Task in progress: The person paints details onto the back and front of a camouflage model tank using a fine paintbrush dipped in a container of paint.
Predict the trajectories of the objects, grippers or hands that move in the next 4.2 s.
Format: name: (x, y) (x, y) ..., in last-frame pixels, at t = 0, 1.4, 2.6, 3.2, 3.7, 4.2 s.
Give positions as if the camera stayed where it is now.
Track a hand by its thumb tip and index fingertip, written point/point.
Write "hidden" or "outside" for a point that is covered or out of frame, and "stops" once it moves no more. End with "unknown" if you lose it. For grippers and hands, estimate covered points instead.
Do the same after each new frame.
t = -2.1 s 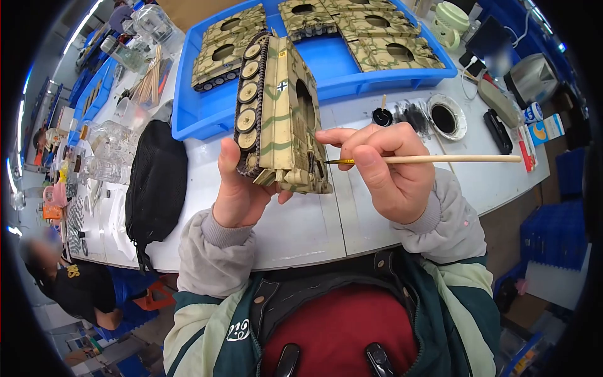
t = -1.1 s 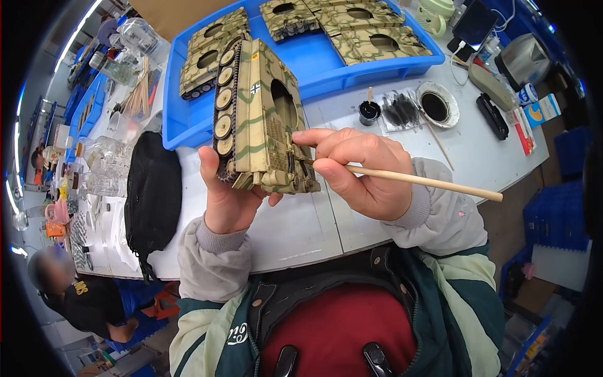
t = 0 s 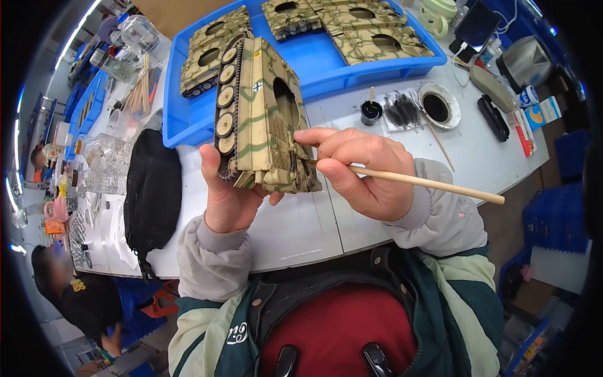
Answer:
fine wooden paintbrush: (407, 178) (407, 173) (409, 163) (403, 136) (403, 158) (403, 171)
left hand: (185, 146)/(271, 127) (184, 146)/(269, 126) (185, 146)/(270, 127) (182, 152)/(264, 125) (190, 174)/(255, 130) (174, 172)/(254, 128)
right hand: (327, 165)/(329, 157) (319, 163)/(333, 156) (328, 163)/(329, 160) (337, 151)/(344, 155) (331, 166)/(335, 169) (318, 176)/(330, 176)

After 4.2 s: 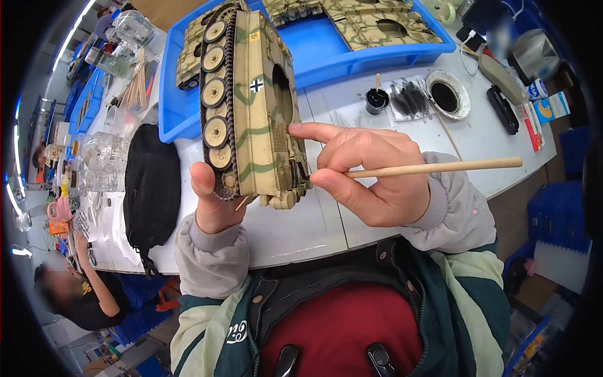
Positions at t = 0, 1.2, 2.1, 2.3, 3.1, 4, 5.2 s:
camouflage model tank hull: (253, 104) hidden (251, 104) (251, 104) (251, 104) (251, 104) (221, 170)
fine wooden paintbrush: (415, 169) (413, 172) (413, 170) (413, 170) (415, 167) (416, 166) (455, 72)
right hand: (319, 174)/(333, 173) (318, 176)/(329, 175) (318, 175)/(330, 175) (318, 175)/(330, 175) (314, 182)/(338, 171) (314, 182)/(339, 172) (414, 65)/(415, 71)

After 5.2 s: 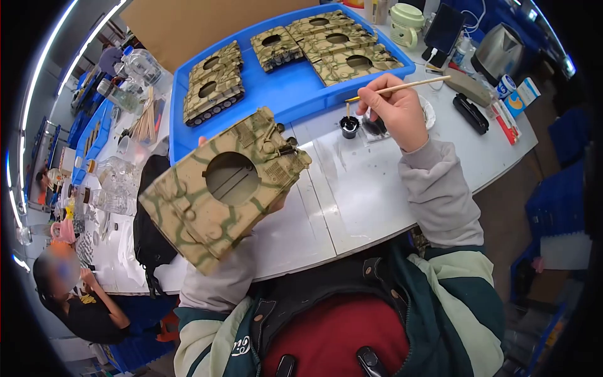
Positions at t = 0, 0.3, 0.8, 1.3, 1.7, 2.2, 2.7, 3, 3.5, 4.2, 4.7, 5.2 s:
camouflage model tank hull: (224, 187) (271, 194) (275, 197) (276, 196) (284, 201) (284, 202) (280, 190) (280, 185) (279, 184) (277, 186) (271, 187) (273, 187)
fine wooden paintbrush: (398, 88) (384, 90) (377, 94) (380, 95) (394, 116) (401, 130) (397, 131) (397, 135) (395, 140) (397, 138) (398, 91) (383, 91)
left hand: (255, 176)/(258, 144) (218, 158)/(235, 133) (228, 150)/(240, 132) (231, 158)/(245, 132) (250, 151)/(259, 135) (252, 160)/(272, 144) (243, 147)/(270, 124) (249, 143)/(269, 125) (248, 143)/(270, 125) (244, 140)/(267, 120) (238, 138)/(267, 118) (243, 139)/(268, 120)
right hand: (364, 90)/(367, 95) (356, 104)/(364, 113) (350, 110)/(360, 117) (352, 108)/(361, 114) (360, 118)/(363, 121) (362, 132)/(362, 132) (351, 133)/(354, 134) (348, 139)/(351, 135) (342, 141)/(349, 139) (344, 136)/(351, 134) (371, 91)/(375, 105) (352, 106)/(360, 116)

